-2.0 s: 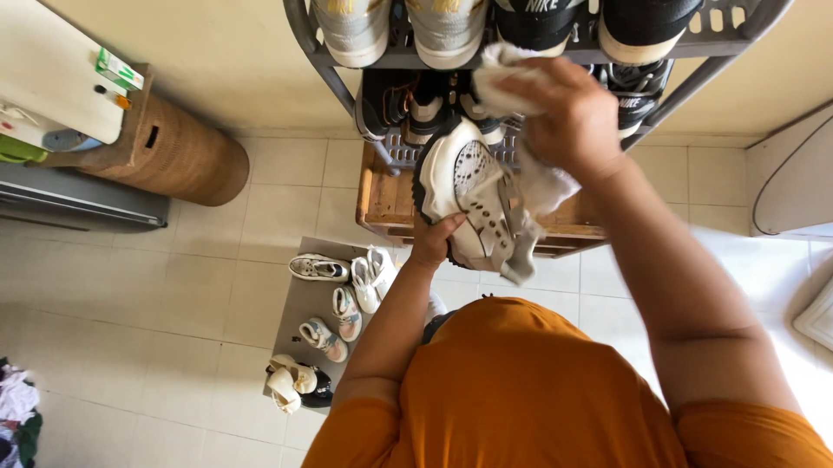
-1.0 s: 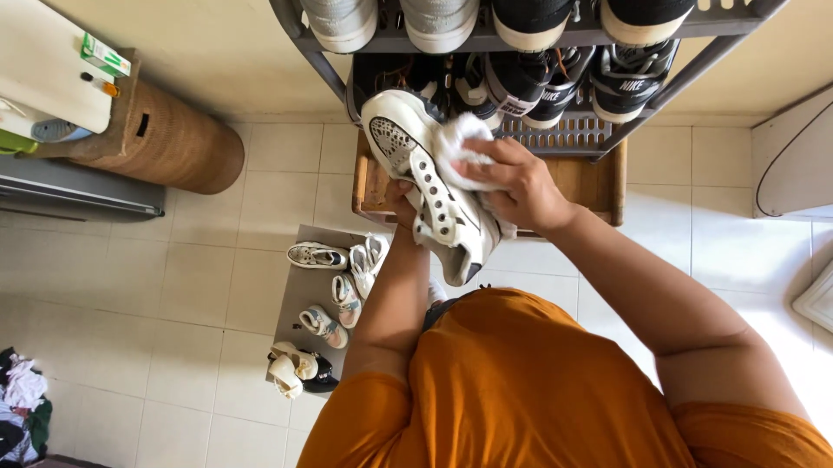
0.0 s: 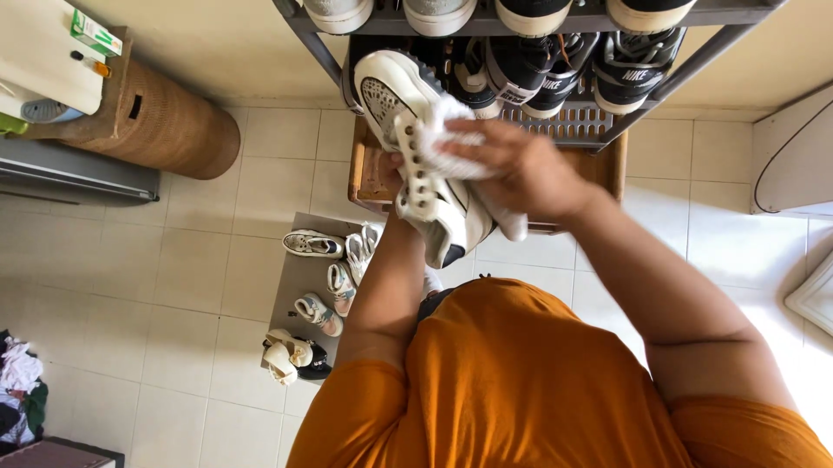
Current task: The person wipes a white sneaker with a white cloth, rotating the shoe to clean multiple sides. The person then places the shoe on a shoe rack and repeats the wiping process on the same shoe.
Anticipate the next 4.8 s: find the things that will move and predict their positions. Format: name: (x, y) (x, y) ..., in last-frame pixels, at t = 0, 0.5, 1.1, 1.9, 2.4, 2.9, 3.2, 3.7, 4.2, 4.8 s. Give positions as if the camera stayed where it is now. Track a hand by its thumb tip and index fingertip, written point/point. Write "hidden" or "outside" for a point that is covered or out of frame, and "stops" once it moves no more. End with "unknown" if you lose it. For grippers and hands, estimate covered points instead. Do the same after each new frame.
white sneaker with black sole: (416, 159) (400, 140) (405, 131) (405, 133) (434, 147) (462, 152) (487, 191) (483, 176) (486, 172) (454, 152)
white cloth: (453, 143) (508, 145) (536, 139) (520, 157) (471, 118) (527, 149) (492, 105) (502, 90) (524, 68) (480, 103)
left hand: (388, 140)/(389, 109) (369, 131)/(378, 110) (364, 126)/(382, 107) (396, 135)/(385, 129) (422, 171)/(402, 125) (444, 152)/(420, 121) (467, 181)/(452, 145) (462, 182)/(455, 133) (462, 179)/(451, 134) (443, 128)/(410, 100)
right hand: (487, 170)/(446, 145) (528, 167)/(496, 155) (551, 155)/(533, 139) (524, 183)/(506, 171) (484, 146)/(468, 110) (544, 181)/(514, 166) (520, 136)/(500, 133) (519, 119)/(501, 97) (531, 105)/(510, 79) (492, 146)/(461, 120)

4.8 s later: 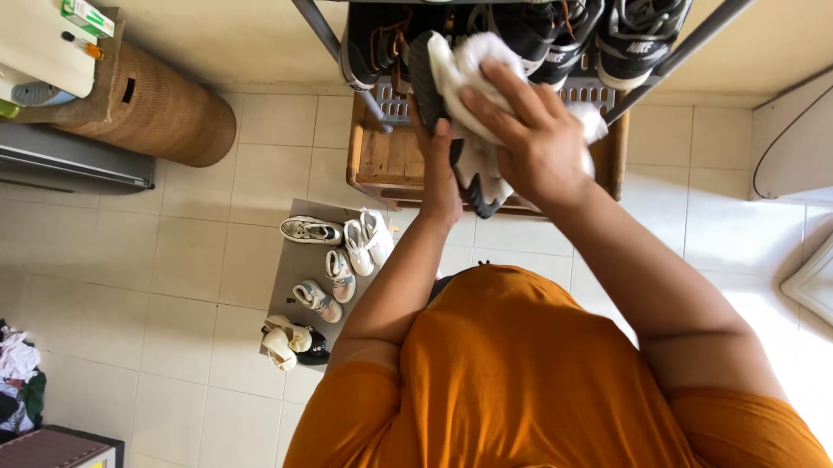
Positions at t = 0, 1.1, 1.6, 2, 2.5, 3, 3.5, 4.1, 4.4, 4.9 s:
white sneaker with black sole: (458, 137) (418, 124) (422, 121) (437, 137) (465, 159) (479, 176) (455, 174) (431, 173) (415, 169) (409, 155)
white cloth: (484, 85) (516, 154) (514, 182) (534, 122) (494, 81) (487, 62) (512, 69) (441, 98) (469, 160) (471, 156)
left hand: (446, 111)/(411, 83) (363, 115)/(382, 101) (357, 120)/(373, 112) (369, 139)/(383, 118) (410, 151)/(418, 145) (469, 167)/(459, 130) (426, 180)/(434, 146) (386, 150)/(391, 102) (392, 145)/(403, 121) (366, 136)/(376, 101)
right hand: (498, 129)/(465, 103) (529, 174)/(506, 181) (524, 201)/(496, 203) (555, 142)/(538, 140) (523, 114)/(509, 106) (535, 83)/(487, 71) (522, 61)/(500, 22) (469, 126)/(427, 98) (495, 182)/(460, 178) (496, 179)/(465, 172)

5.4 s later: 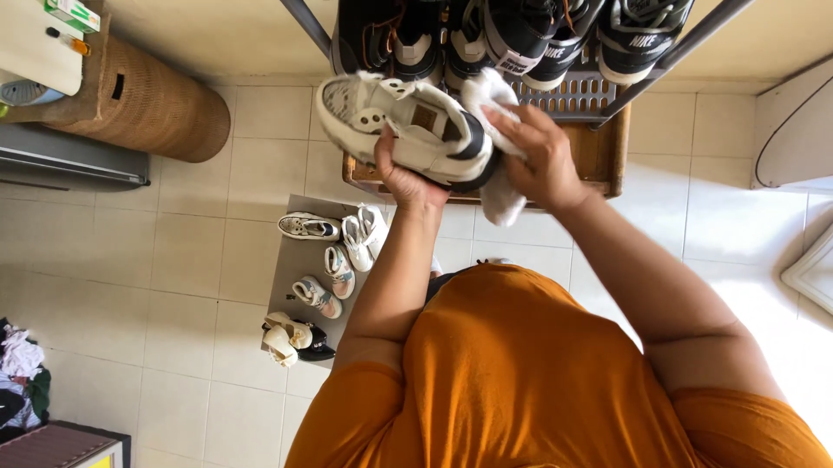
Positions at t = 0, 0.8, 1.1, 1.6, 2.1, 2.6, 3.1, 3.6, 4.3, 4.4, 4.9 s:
white sneaker with black sole: (406, 130) (396, 119) (386, 107) (415, 114) (430, 125) (423, 134) (417, 124) (419, 127) (431, 172) (440, 173) (452, 210)
white cloth: (495, 124) (515, 156) (425, 112) (519, 132) (507, 147) (470, 163) (467, 161) (551, 191) (480, 214) (480, 216) (426, 146)
left hand: (380, 124)/(401, 109) (376, 144)/(364, 126) (399, 117)/(375, 109) (396, 137)/(388, 121) (405, 130)/(393, 121) (398, 145)/(390, 139) (386, 121)/(376, 117) (357, 120)/(363, 125) (447, 230)/(421, 160) (456, 222)/(427, 160) (439, 195)/(431, 187)
right hand: (512, 143)/(481, 112) (519, 153)/(491, 134) (443, 151)/(414, 116) (538, 159)/(505, 134) (525, 157)/(508, 138) (491, 183)/(461, 171) (490, 192)/(460, 170) (552, 193)/(530, 133) (466, 199)/(441, 169) (466, 202)/(439, 175) (465, 169)/(431, 159)

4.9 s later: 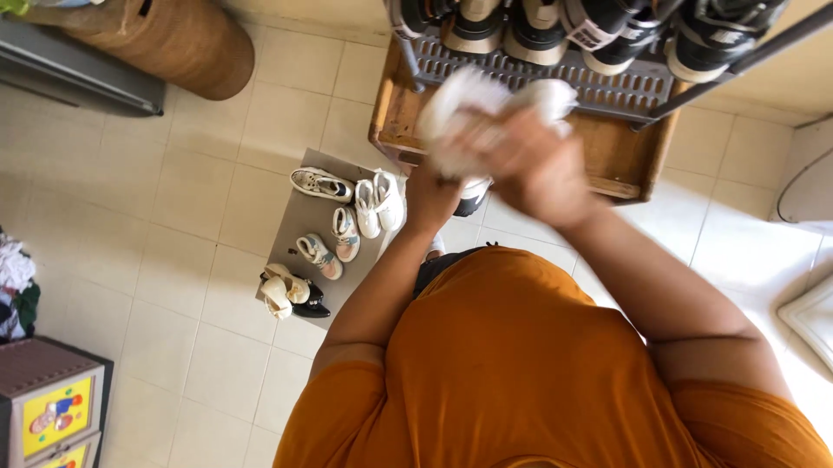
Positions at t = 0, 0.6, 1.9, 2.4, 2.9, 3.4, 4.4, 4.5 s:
white sneaker with black sole: (474, 190) (470, 157) (519, 124) (494, 156) (494, 174) (492, 146) (452, 127) (427, 119)
white cloth: (466, 114) (505, 132) (488, 153) (524, 132) (562, 180) (529, 156) (444, 180) (446, 179)
left hand: (463, 172)/(456, 162) (454, 163)/(456, 156) (452, 144)/(454, 140) (456, 160)/(455, 154) (477, 179)/(473, 168) (486, 190)/(465, 152) (392, 113)/(442, 133) (402, 110)/(449, 128)
right hand: (500, 147)/(469, 128) (534, 164)/(492, 145) (508, 173)/(482, 166) (530, 156)/(505, 148) (564, 180)/(527, 109) (529, 162)/(528, 119) (449, 166)/(443, 161) (440, 170)/(437, 163)

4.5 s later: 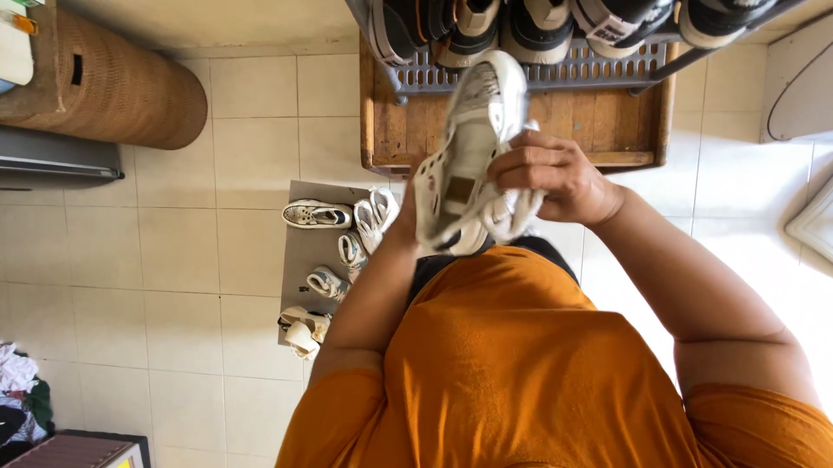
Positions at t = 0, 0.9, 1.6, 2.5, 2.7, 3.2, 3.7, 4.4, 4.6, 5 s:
white sneaker with black sole: (471, 149) (494, 97) (512, 78) (509, 80) (521, 77) (539, 72) (523, 69) (556, 132) (544, 147) (527, 141)
white cloth: (510, 211) (583, 34) (619, 193) (568, 194) (635, 190) (580, 115) (574, 126) outside (562, 119) (573, 44)
left hand: (441, 145)/(490, 149) (504, 139)/(470, 96) (535, 137)/(498, 78) (529, 136)/(471, 75) (532, 120)/(482, 66) (540, 100)/(485, 48) (501, 82)/(453, 42) (522, 136)/(515, 99) (515, 132)/(511, 103) (477, 147)/(489, 150)
right hand: (504, 204)/(493, 194) (567, 80)/(559, 56) (580, 130)/(563, 116) (561, 154)/(546, 136) (606, 152)/(585, 126) (579, 152)/(558, 131) (590, 158)/(563, 140) (693, 14)/outside (565, 159)/(530, 142) (610, 77)/(584, 56)

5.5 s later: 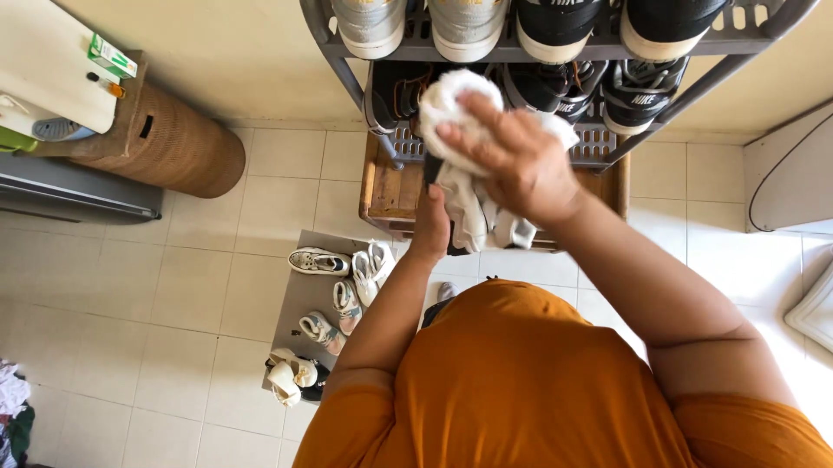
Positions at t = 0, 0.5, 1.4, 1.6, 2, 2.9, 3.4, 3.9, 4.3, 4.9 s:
white sneaker with black sole: (469, 198) (452, 196) (404, 144) (415, 141) (475, 173) (493, 172) (447, 160) (411, 147) (417, 138) (394, 114)
white cloth: (461, 114) (426, 105) (518, 191) (471, 177) (514, 118) (555, 68) (527, 103) (534, 161) (517, 154) (533, 133)
left hand: (430, 185)/(449, 167) (423, 148)/(396, 121) (363, 146)/(362, 136) (390, 161)/(406, 142) (422, 171)/(434, 160) (486, 189)/(481, 158) (426, 175)/(435, 134) (392, 158)/(414, 98) (398, 134)/(401, 105) (372, 111)/(384, 102)
right hand: (491, 140)/(455, 128) (453, 146)/(418, 126) (528, 210)/(503, 207) (512, 200)/(476, 198) (511, 168)/(513, 127) (571, 86)/(550, 49) (536, 115)/(504, 78) (555, 174)/(520, 166) (533, 171)/(505, 154) (543, 157)/(516, 149)

